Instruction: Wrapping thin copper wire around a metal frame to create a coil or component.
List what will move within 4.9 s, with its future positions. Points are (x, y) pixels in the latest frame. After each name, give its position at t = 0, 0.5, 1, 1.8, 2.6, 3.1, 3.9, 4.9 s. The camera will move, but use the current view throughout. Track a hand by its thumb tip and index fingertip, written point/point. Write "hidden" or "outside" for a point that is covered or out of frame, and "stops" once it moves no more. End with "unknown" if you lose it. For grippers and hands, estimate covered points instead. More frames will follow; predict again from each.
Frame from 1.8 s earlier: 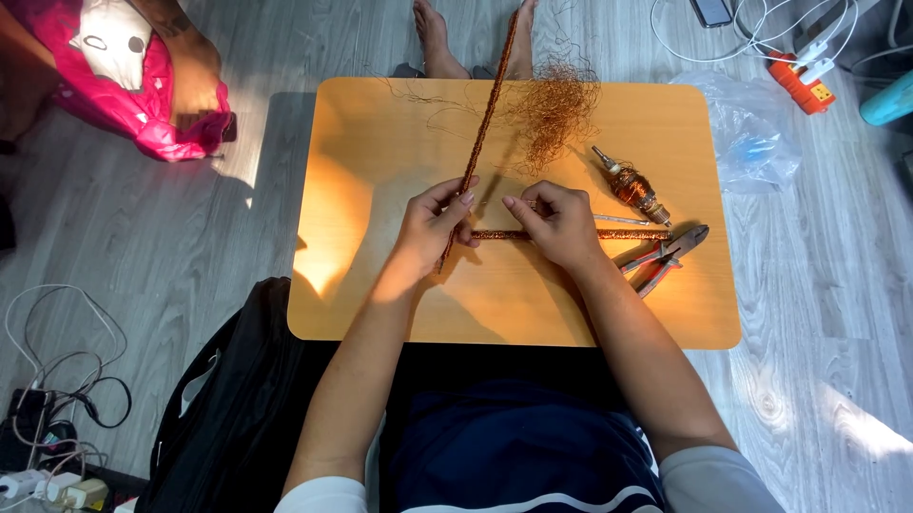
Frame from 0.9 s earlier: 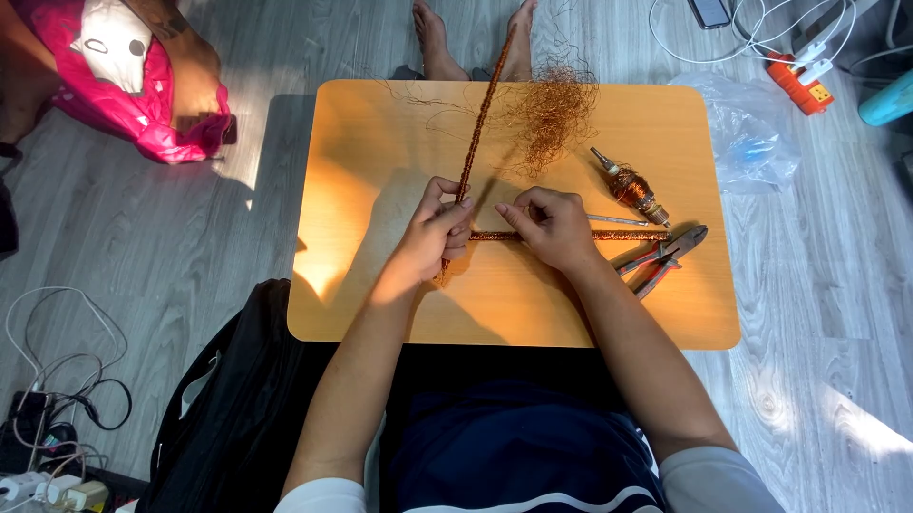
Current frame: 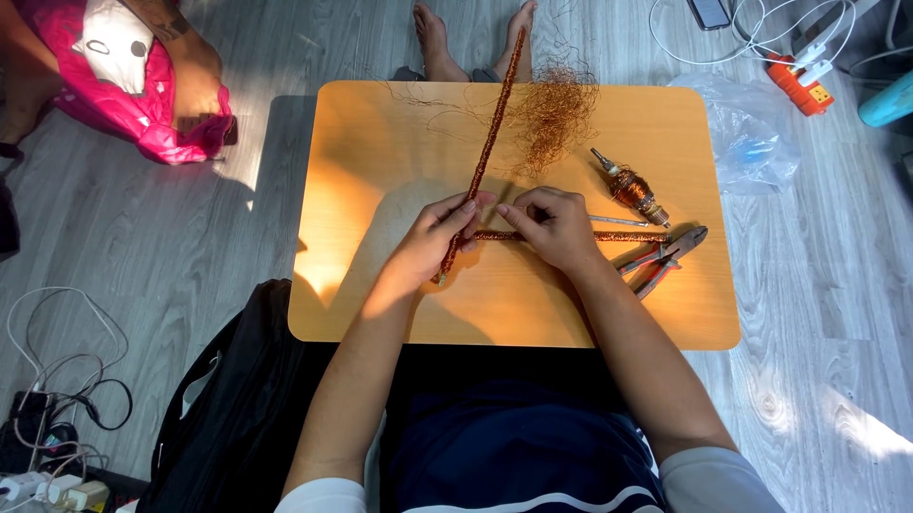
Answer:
copper-wrapped metal strip: (482, 157) (475, 173) (472, 168) (472, 170) (466, 180) (467, 182) (483, 184) (483, 196)
left hand: (472, 206)/(490, 193) (469, 204)/(477, 181) (467, 198)/(475, 184) (462, 195)/(475, 193) (463, 195)/(466, 190) (462, 195)/(467, 195) (481, 182)/(488, 185) (494, 203)/(505, 188)
right hand: (501, 210)/(515, 216) (503, 209)/(513, 216) (503, 204)/(518, 211) (503, 206)/(515, 216) (505, 205)/(518, 213) (503, 206)/(516, 214) (519, 200)/(527, 205) (519, 205)/(530, 211)

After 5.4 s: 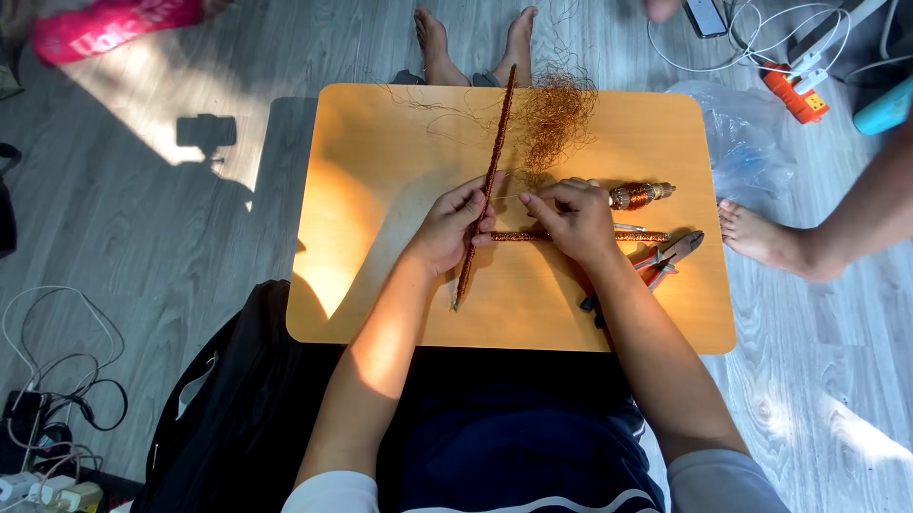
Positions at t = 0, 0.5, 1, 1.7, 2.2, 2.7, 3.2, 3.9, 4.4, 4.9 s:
copper-wrapped metal strip: (486, 190) (481, 184) (467, 191) (469, 189) (467, 194) (464, 196) (464, 192) (455, 198) (465, 206) (456, 213)
left hand: (482, 191)/(497, 173) (480, 185)/(500, 177) (475, 180)/(486, 168) (476, 182)/(478, 175) (474, 181)/(488, 173) (474, 181)/(478, 172) (457, 172)/(479, 157) (449, 169)/(466, 154) (467, 179)/(473, 157) (489, 193)/(493, 183)
right hand: (524, 196)/(538, 204) (523, 195)/(536, 204) (523, 196)/(539, 203) (522, 197)/(544, 200) (522, 201)/(544, 204) (524, 199)/(543, 202) (526, 194)/(543, 196) (536, 185)/(539, 189) (546, 179)/(543, 181) (532, 190)/(528, 189)

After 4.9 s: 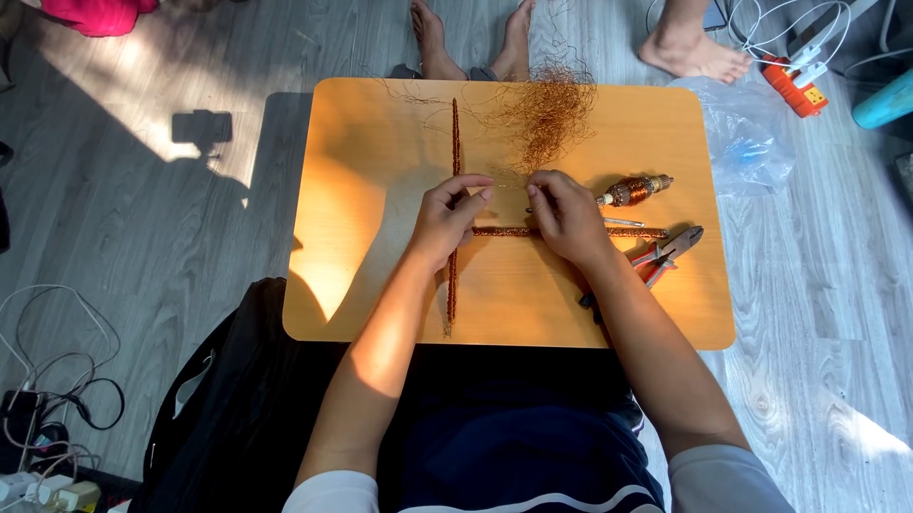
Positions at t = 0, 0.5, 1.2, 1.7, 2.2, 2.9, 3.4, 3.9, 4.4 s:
left hand: (488, 192)/(492, 182) (501, 199)/(503, 186) (500, 200)/(506, 204) (487, 193)/(495, 195) (456, 179)/(451, 155) (458, 174)/(472, 157) (466, 174)/(479, 165) (482, 188)/(469, 179) (460, 173)/(477, 173)
right hand: (532, 189)/(528, 189) (523, 196)/(517, 193) (522, 201)/(512, 201) (523, 201)/(520, 200) (529, 192)/(530, 194) (535, 188)/(540, 189) (527, 190)/(530, 189) stops

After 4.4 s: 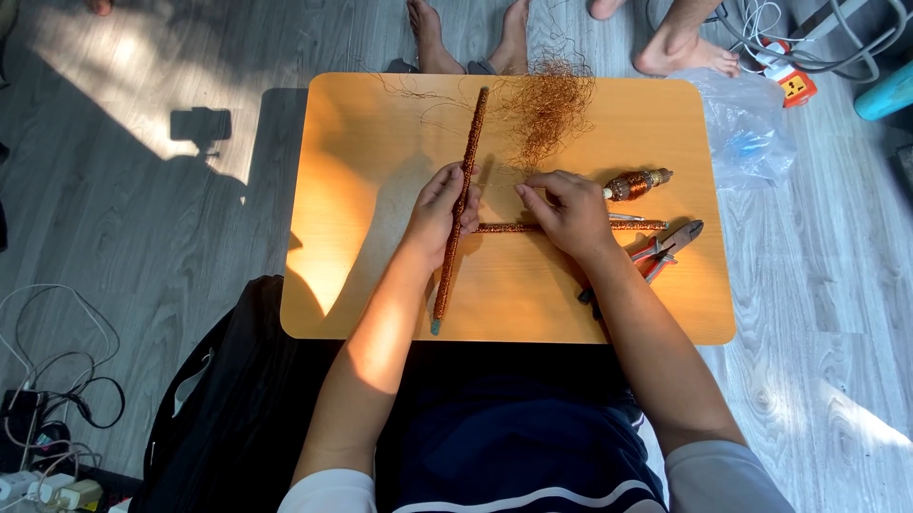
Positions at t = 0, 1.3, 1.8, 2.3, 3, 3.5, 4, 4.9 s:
copper-wrapped metal strip: (459, 209) (462, 210) (461, 218) (468, 219) (467, 232) (460, 235) (460, 242) (457, 249)
left hand: (456, 168)/(474, 169) (479, 180)/(476, 166) (483, 186)/(479, 175) (474, 183)/(487, 171) (476, 180)/(488, 168) (475, 180)/(491, 173) (465, 180)/(475, 153) (483, 185)/(480, 170)
right hand: (520, 187)/(525, 188) (521, 192)/(526, 192) (521, 190)/(527, 192) (520, 191)/(528, 192) (519, 192)/(527, 191) (515, 196)/(522, 194) (514, 202)/(518, 191) (510, 205)/(516, 189)

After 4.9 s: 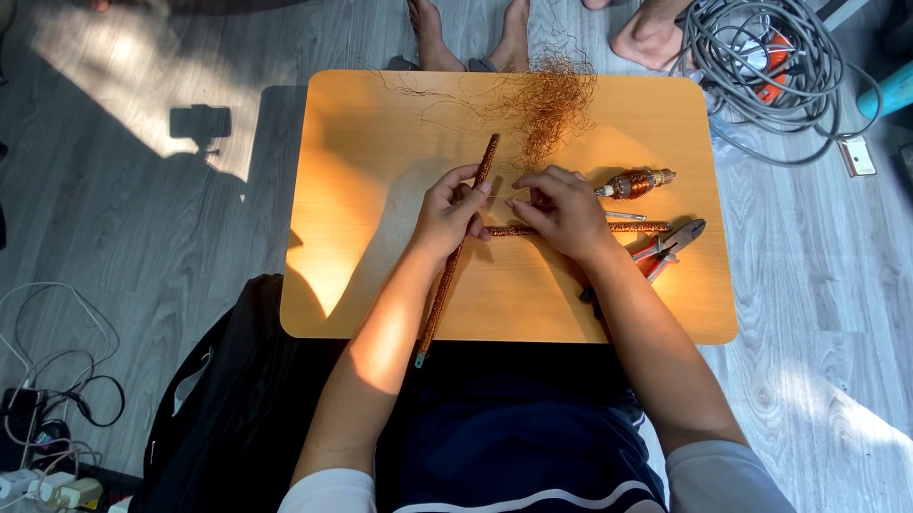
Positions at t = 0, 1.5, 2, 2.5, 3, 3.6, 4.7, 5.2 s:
copper-wrapped metal strip: (458, 248) (462, 253) (473, 264) stops
left hand: (485, 184)/(481, 169) (497, 193)/(499, 185) (497, 202)/(501, 199) (494, 199)/(499, 200) (493, 200)/(499, 201) (491, 199)/(499, 202) (484, 192)/(488, 195) (487, 193)/(490, 197)
right hand: (512, 203)/(517, 188) (514, 199)/(514, 195) (525, 185)/(516, 182) (519, 192)/(516, 192) (512, 192)/(532, 211) (512, 208)/(511, 218) (510, 195)/(509, 191) (527, 184)/(519, 182)

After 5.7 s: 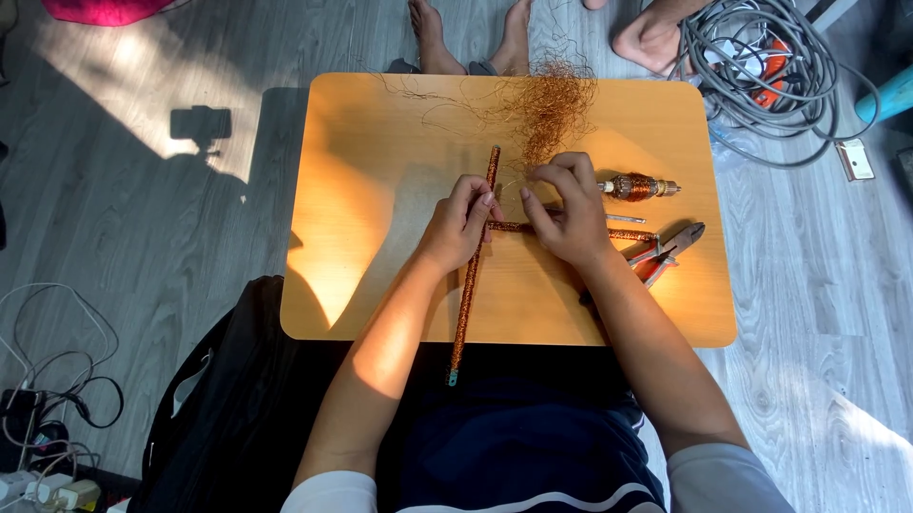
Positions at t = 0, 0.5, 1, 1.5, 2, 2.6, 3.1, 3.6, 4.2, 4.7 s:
left hand: (486, 194)/(490, 196) (486, 193)/(490, 197) (486, 195)/(492, 199) (491, 197)/(496, 201) (492, 199)/(497, 202) (489, 198)/(494, 202) (493, 201)/(499, 206) (492, 198)/(501, 201) (489, 198)/(496, 203) (496, 203)/(505, 208)
right hand: (523, 188)/(527, 178) (524, 183)/(522, 186) (549, 174)/(550, 182) (528, 188)/(512, 167) (529, 189)/(526, 148) (550, 198)/(577, 198) (554, 197)/(525, 174) (521, 229)/(502, 189) (511, 208)/(511, 203) (510, 201)/(510, 199)

